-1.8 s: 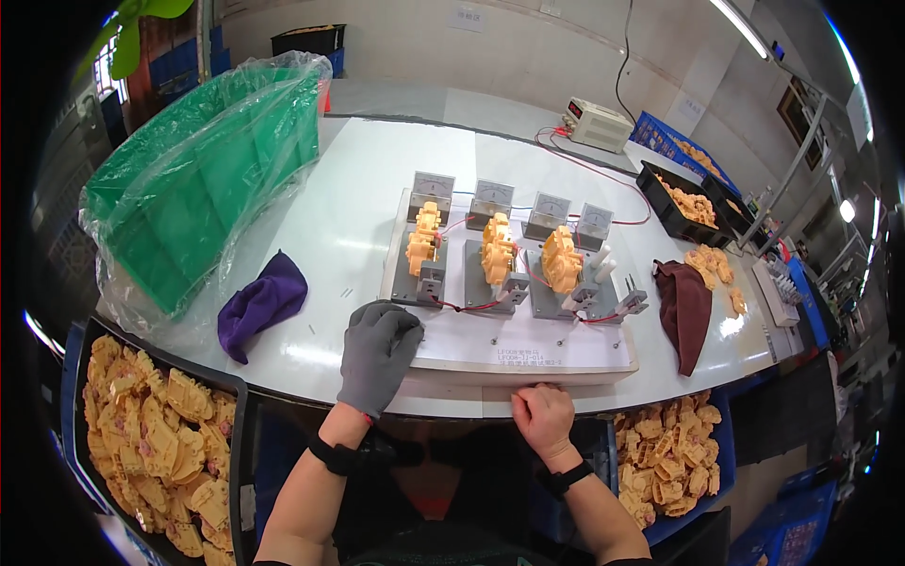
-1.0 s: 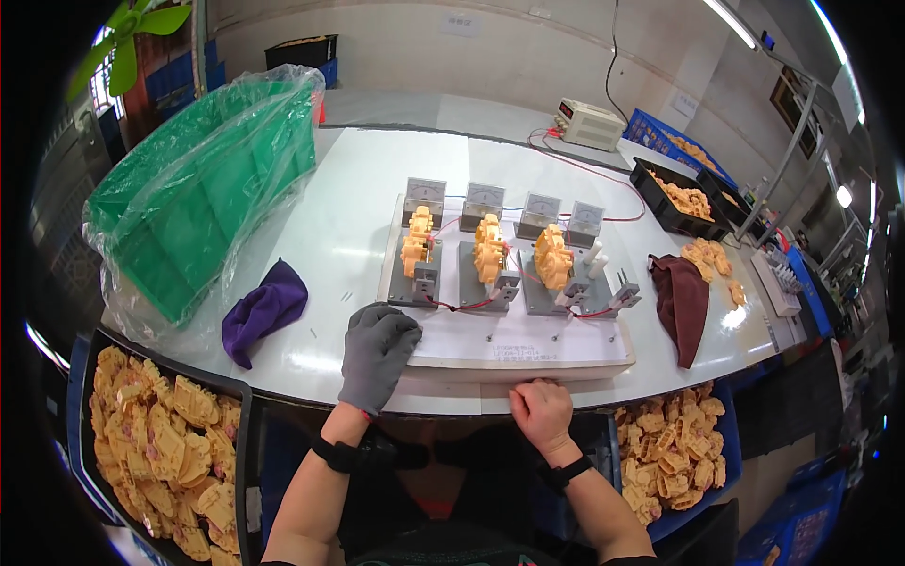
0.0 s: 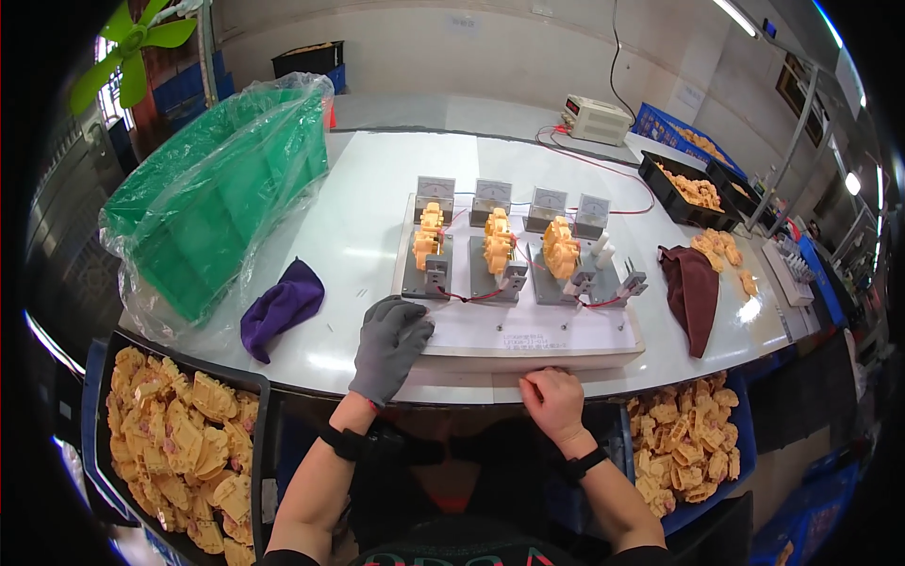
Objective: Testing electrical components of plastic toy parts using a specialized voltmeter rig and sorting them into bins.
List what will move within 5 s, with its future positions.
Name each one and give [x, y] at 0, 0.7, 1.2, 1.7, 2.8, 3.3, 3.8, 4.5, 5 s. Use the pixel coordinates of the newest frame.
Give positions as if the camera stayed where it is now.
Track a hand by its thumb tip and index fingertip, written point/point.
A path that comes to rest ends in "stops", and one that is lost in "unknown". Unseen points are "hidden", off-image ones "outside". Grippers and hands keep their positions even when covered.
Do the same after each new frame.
tan plastic toy gearbox: [427, 235] [409, 229] [485, 248] [666, 436] hidden hidden hidden hidden hidden
left hand: [422, 326]/[418, 311] [436, 228]/[408, 217] [454, 227]/[457, 190] [482, 421]/[491, 358] [359, 345]/[356, 327] [357, 345]/[354, 328] [348, 338]/[344, 320] [349, 341]/[345, 324] [359, 344]/[356, 328]
right hand: [523, 383]/[530, 384] [403, 298]/[415, 269] [453, 298]/[456, 267] [678, 434]/[683, 425] [506, 331]/[510, 328] [502, 333]/[505, 328] [497, 327]/[501, 325] [494, 327]/[497, 324] [500, 331]/[503, 327]

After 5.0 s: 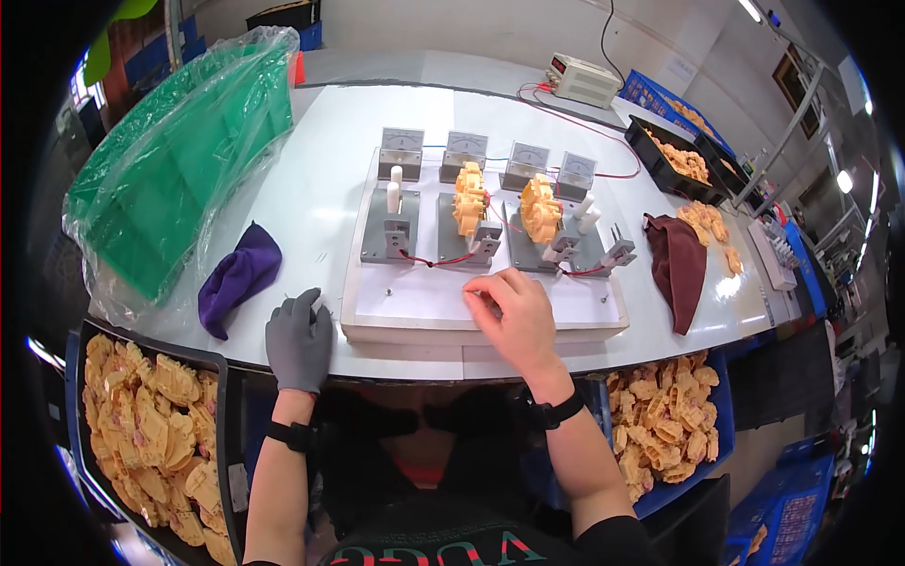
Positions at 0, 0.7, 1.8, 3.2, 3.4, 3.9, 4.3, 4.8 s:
left hand: [320, 312]/[316, 295] [322, 312]/[319, 295] [289, 308]/[288, 284] [316, 311]/[312, 294] [317, 311]/[313, 296] [299, 325]/[299, 296] [288, 336]/[283, 306] [285, 341]/[281, 307]

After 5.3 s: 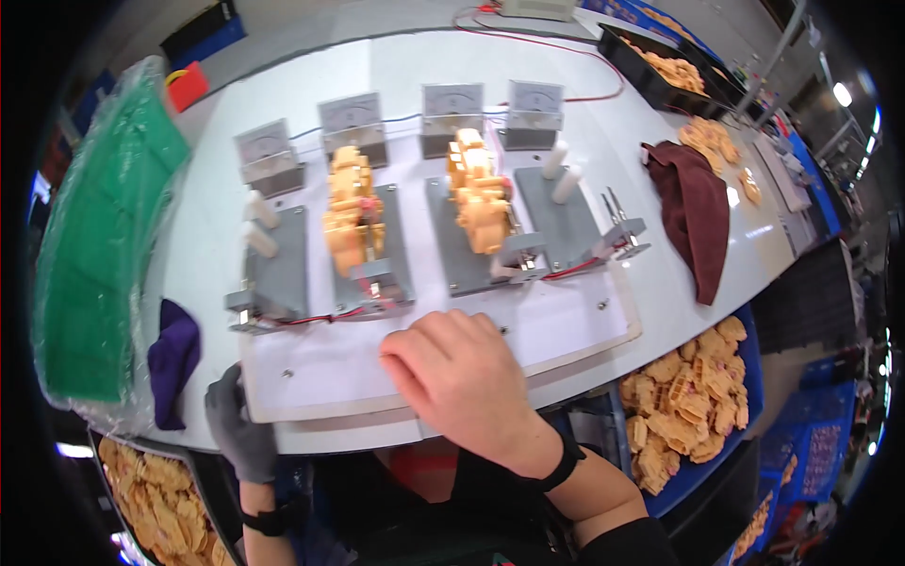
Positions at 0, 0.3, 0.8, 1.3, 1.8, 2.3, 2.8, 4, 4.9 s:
tan plastic toy gearbox: [351, 209] [351, 209] [348, 203] [340, 211] [581, 463] hidden hidden hidden hidden
left hand: [253, 392]/[236, 368] [245, 382]/[231, 355] [296, 258]/[354, 189] [308, 196]/[326, 175] [500, 439]/[573, 342] [589, 503]/[677, 436] [547, 489]/[634, 427] [216, 351]/[196, 325] [259, 364]/[247, 346]
right hand: [392, 362]/[397, 357] [391, 350]/[396, 349] [378, 310]/[391, 256] [349, 324]/[359, 287] [565, 494]/[575, 442] unknown

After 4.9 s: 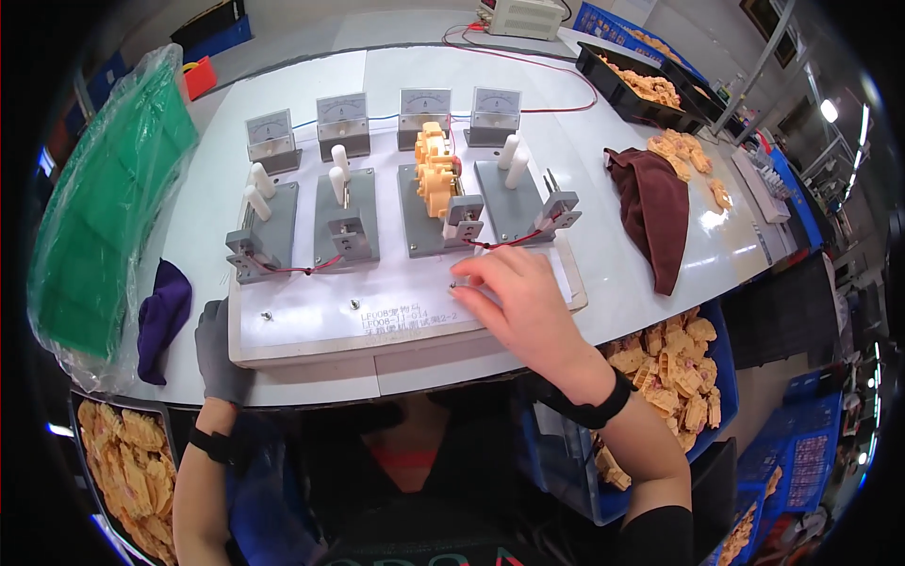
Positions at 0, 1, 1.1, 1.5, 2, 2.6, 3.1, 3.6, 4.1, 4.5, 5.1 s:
left hand: [246, 327]/[237, 309] [248, 323]/[240, 311] [248, 321]/[240, 310] [247, 322]/[240, 309] [220, 336]/[203, 308] [225, 342]/[204, 309] [221, 346]/[199, 314] [255, 329]/[247, 307] [211, 254]/[203, 214] [461, 190]/[474, 164] [493, 106]/[495, 95]
right hand: [464, 292]/[466, 276] [456, 288]/[458, 279] [457, 288]/[459, 279] [454, 289]/[456, 279] [445, 294]/[452, 284] [446, 304]/[452, 290] [447, 302]/[453, 289] [459, 297]/[464, 285] [464, 274]/[468, 273] [485, 227]/[504, 195] [506, 215]/[515, 196]

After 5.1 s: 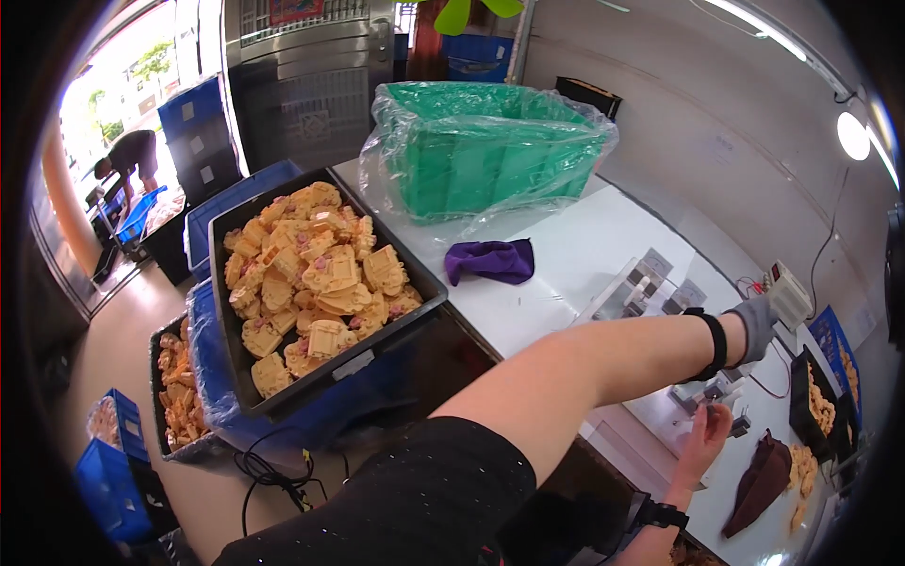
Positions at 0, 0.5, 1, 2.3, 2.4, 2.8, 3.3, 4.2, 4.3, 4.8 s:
purple cloth: [489, 260] [489, 260] [485, 256] [509, 237] stops
left hand: [740, 347]/[744, 342] [374, 330]/[386, 303] [504, 313]/[524, 282] [539, 314]/[549, 283] [538, 328]/[548, 300] [533, 302]/[550, 288] [519, 274]/[522, 274] [539, 350]/[562, 315] [548, 354]/[571, 320] [584, 315]/[597, 299]
right hand: [700, 410]/[711, 403] [707, 416]/[720, 404] [644, 481]/[645, 475] [610, 472]/[609, 466] [598, 460]/[597, 454] [590, 465]/[592, 457] [586, 469]/[588, 461] [596, 482]/[596, 478] stops

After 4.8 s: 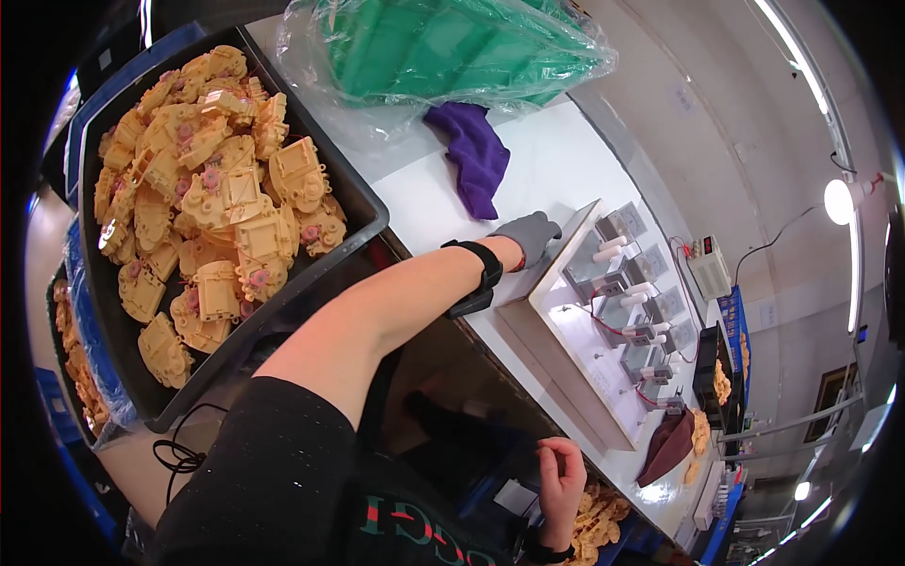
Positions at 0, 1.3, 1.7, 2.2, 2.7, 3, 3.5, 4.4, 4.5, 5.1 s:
white voltmeter test rig: [601, 316] [601, 316] [610, 319] [620, 328] [609, 332] stops
small loose metal pins: hidden [554, 228] [557, 224] [557, 224] [557, 224] [569, 216] [542, 220] stops
left hand: [538, 251]/[553, 236] [538, 231]/[547, 214] [514, 326]/[533, 270] [521, 319]/[545, 280] [508, 231]/[521, 181] [534, 247]/[548, 212] [511, 277]/[516, 226] [497, 264]/[517, 203] [496, 265]/[517, 204] [511, 257]/[530, 204]
right hand: [545, 451]/[544, 445] [579, 458]/[582, 452] [615, 434]/[631, 420] [610, 434]/[624, 424] [575, 428]/[572, 434] stops

